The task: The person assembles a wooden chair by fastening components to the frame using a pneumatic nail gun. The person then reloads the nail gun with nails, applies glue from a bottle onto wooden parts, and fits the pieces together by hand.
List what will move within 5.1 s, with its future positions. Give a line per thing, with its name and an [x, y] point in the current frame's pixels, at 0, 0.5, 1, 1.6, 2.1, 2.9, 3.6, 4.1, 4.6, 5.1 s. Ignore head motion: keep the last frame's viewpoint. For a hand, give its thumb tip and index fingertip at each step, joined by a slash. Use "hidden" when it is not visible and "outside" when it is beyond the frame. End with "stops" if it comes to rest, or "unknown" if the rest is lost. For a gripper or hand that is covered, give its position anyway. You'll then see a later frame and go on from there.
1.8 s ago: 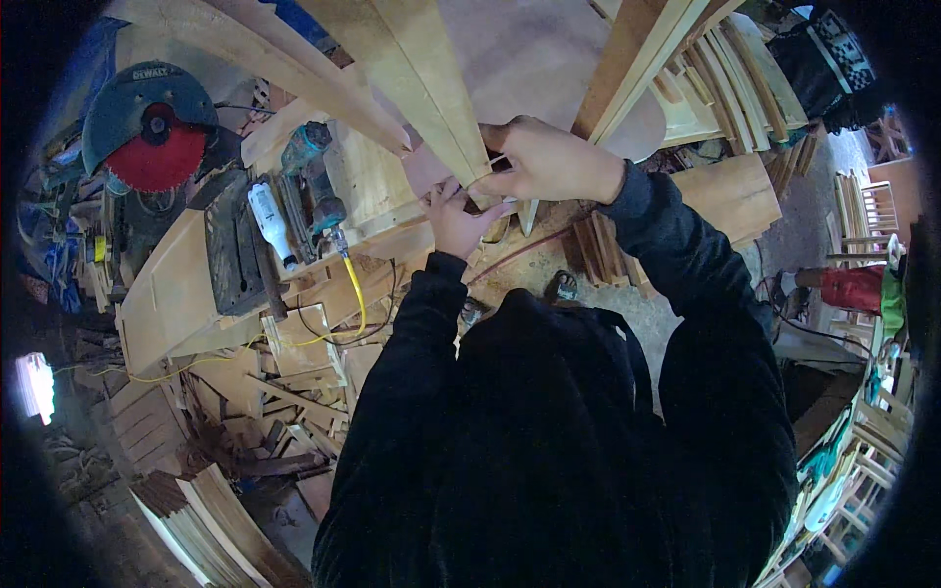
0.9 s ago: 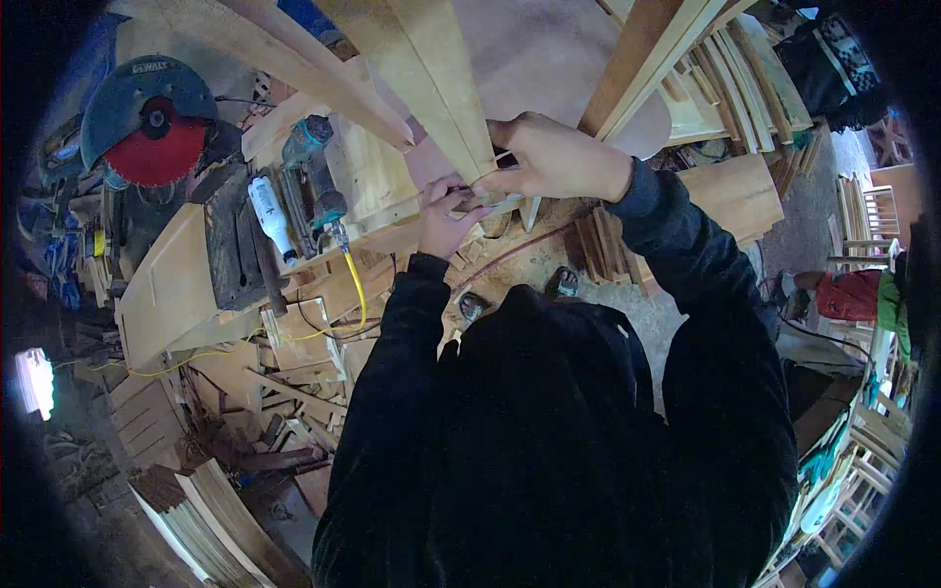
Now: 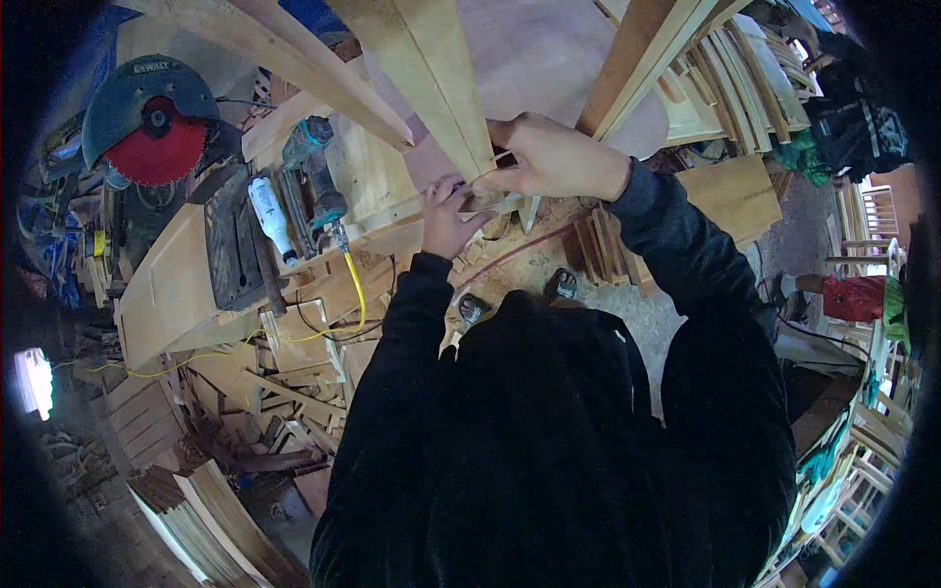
teal pneumatic nail gun: [313, 173] [313, 173] [313, 173] [313, 173] [313, 173] [313, 173] [313, 173] [313, 173] [311, 165] [422, 277]
curved wooden backrest slat: [426, 66] [430, 66] [442, 66] [364, 22] outside [457, 76] [443, 76] [477, 30] [519, 36] [449, 28]
left hand: [490, 215]/[473, 193] [487, 215]/[474, 194] [489, 217]/[476, 192] [471, 157]/[423, 88] [449, 130]/[427, 100] [479, 127]/[450, 76] [478, 126]/[451, 80] [481, 130]/[453, 85] [514, 122]/[492, 80] [481, 104]/[460, 68]
right hand: [488, 187]/[467, 145] [489, 183]/[472, 141] [490, 185]/[465, 135] [490, 193]/[465, 150] [515, 167]/[508, 147] [533, 178]/[527, 175] [530, 189]/[517, 172] [482, 298]/[472, 270] [304, 158]/[319, 143] [430, 285]/[437, 261]

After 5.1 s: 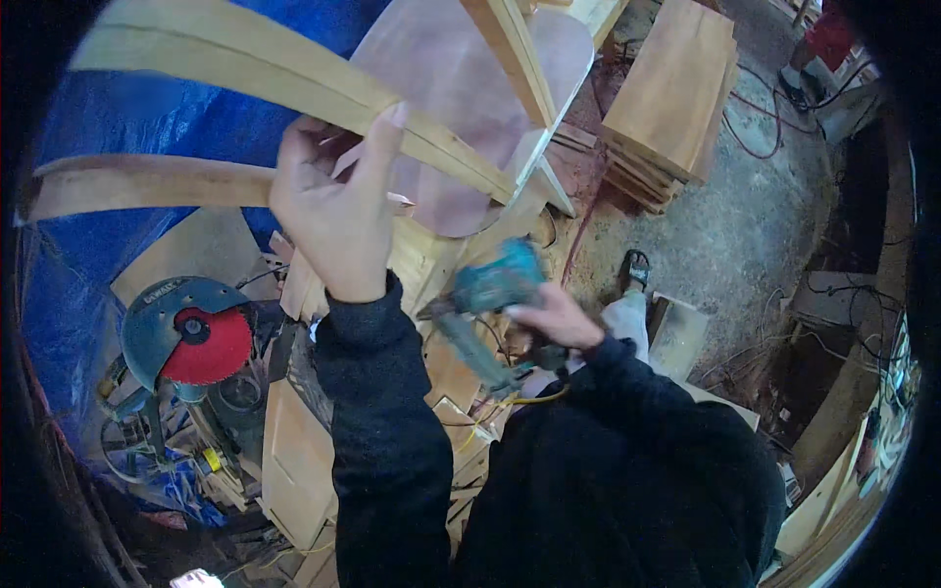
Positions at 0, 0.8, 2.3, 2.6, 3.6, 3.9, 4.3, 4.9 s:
teal pneumatic nail gun: [493, 306] [540, 250] [523, 256] [521, 257] [401, 270] [367, 274] [383, 293] [383, 293]
curved wooden backrest slat: [316, 85] [369, 135] [385, 141] [387, 141] [355, 73] [344, 28] [312, 81] [217, 83]
left hand: [392, 113]/[354, 104] [347, 123]/[311, 112] [341, 115]/[288, 110] [339, 117]/[288, 110] [406, 115]/[371, 117] [412, 113]/[379, 114] [382, 136]/[324, 125] unknown
right hand: [510, 310]/[502, 287] [549, 232]/[529, 243] [533, 238]/[514, 246] [531, 239]/[512, 249] [427, 303]/[429, 291] [417, 273]/[420, 254] [507, 325]/[470, 312] [521, 167]/[499, 158]

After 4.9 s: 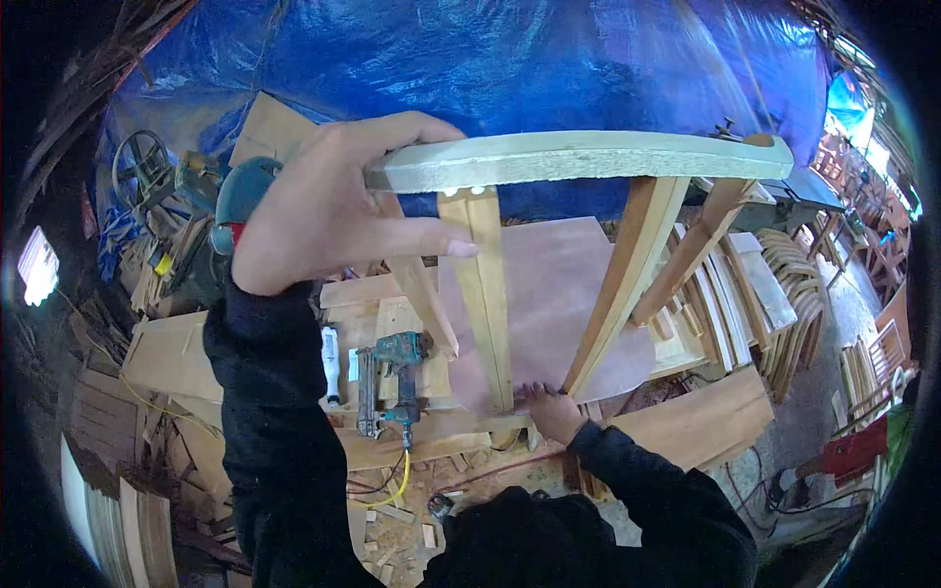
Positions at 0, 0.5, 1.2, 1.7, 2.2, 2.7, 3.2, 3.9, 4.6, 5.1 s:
short pale wooden block: hidden hidden [535, 448] [593, 211] [576, 194] [582, 195] [600, 192] stops
curved wooden backrest slat: [484, 294] [484, 294] [484, 294] [484, 294] [484, 294] [494, 301] [508, 302] [511, 307] [513, 314] [515, 315]
left hand: [472, 240]/[463, 147] [446, 227]/[452, 157] [438, 222]/[454, 148] [466, 243]/[462, 183] [457, 241]/[459, 183] [469, 226]/[460, 184] [489, 231]/[476, 189] [527, 209]/[499, 175] [531, 208]/[506, 181] [532, 227]/[515, 179]
right hand: [535, 406]/[531, 390] [538, 414]/[529, 400] [533, 459]/[538, 437] [626, 227]/[617, 188] [623, 184]/[584, 162] [633, 186]/[588, 165] [644, 189]/[603, 162] [639, 187]/[600, 165] [645, 185]/[611, 160] [648, 184]/[610, 162]

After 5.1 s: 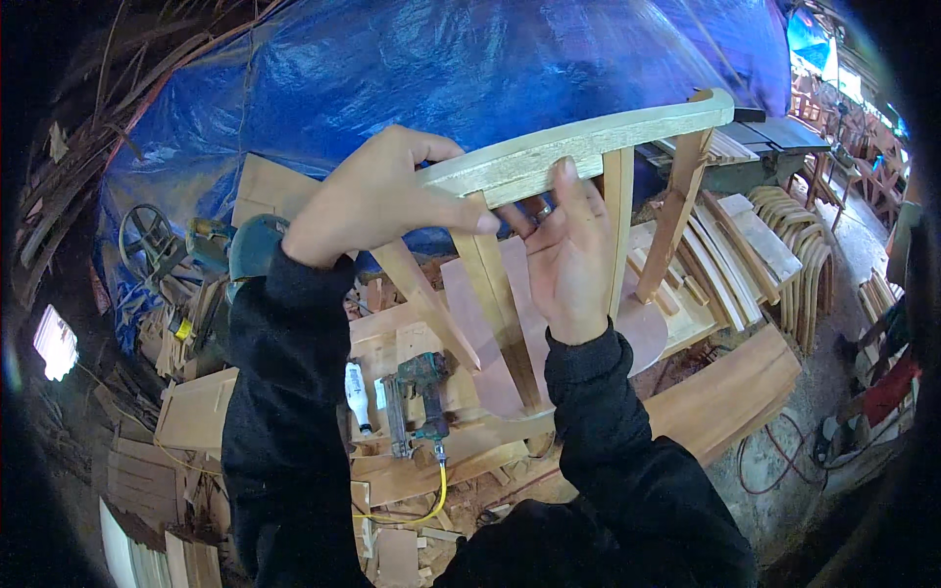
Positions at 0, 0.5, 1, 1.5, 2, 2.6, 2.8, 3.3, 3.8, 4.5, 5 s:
short pale wooden block: [543, 181] [538, 181] [542, 180] [549, 179] [641, 262] [570, 218] [559, 198] [550, 186] stops
left hand: [486, 223]/[470, 189] [409, 256]/[393, 238] [481, 209]/[474, 201] [484, 203]/[476, 189] [456, 197]/[461, 181] [459, 198]/[461, 184] [458, 198]/[456, 185] [457, 197]/[457, 182] [450, 195]/[452, 180] [459, 199]/[456, 181] [463, 196]/[459, 179]
right hand: [576, 164]/[545, 155] [574, 165]/[540, 155] [577, 162]/[546, 154] [582, 170]/[547, 152] [673, 267]/[654, 231] [602, 227]/[586, 192] [588, 203]/[576, 175] [583, 187]/[557, 166] [572, 176]/[543, 162] [576, 164]/[541, 162] [547, 173]/[539, 153]

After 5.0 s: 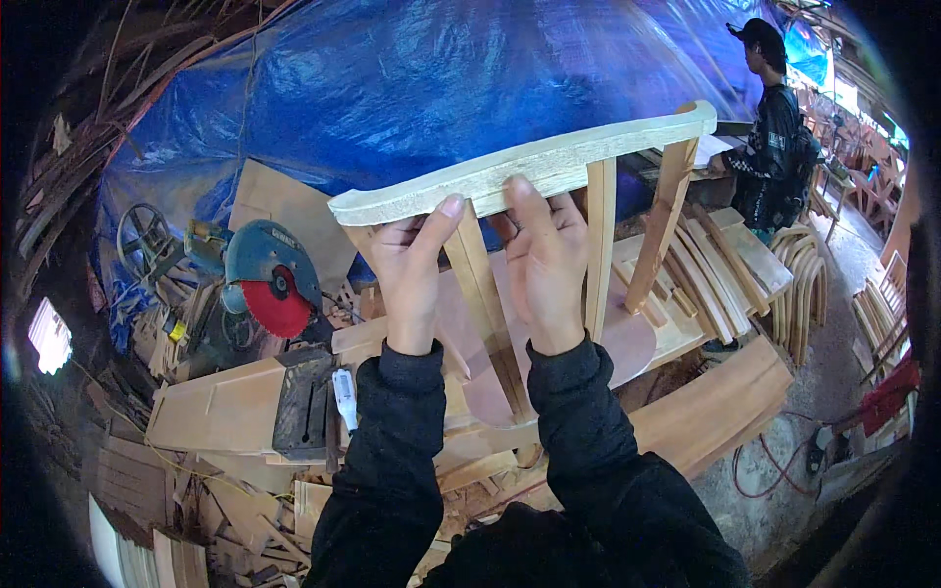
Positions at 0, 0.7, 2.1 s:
right hand: [529, 182]/[524, 163] [528, 183]/[523, 162] [573, 253]/[576, 231]

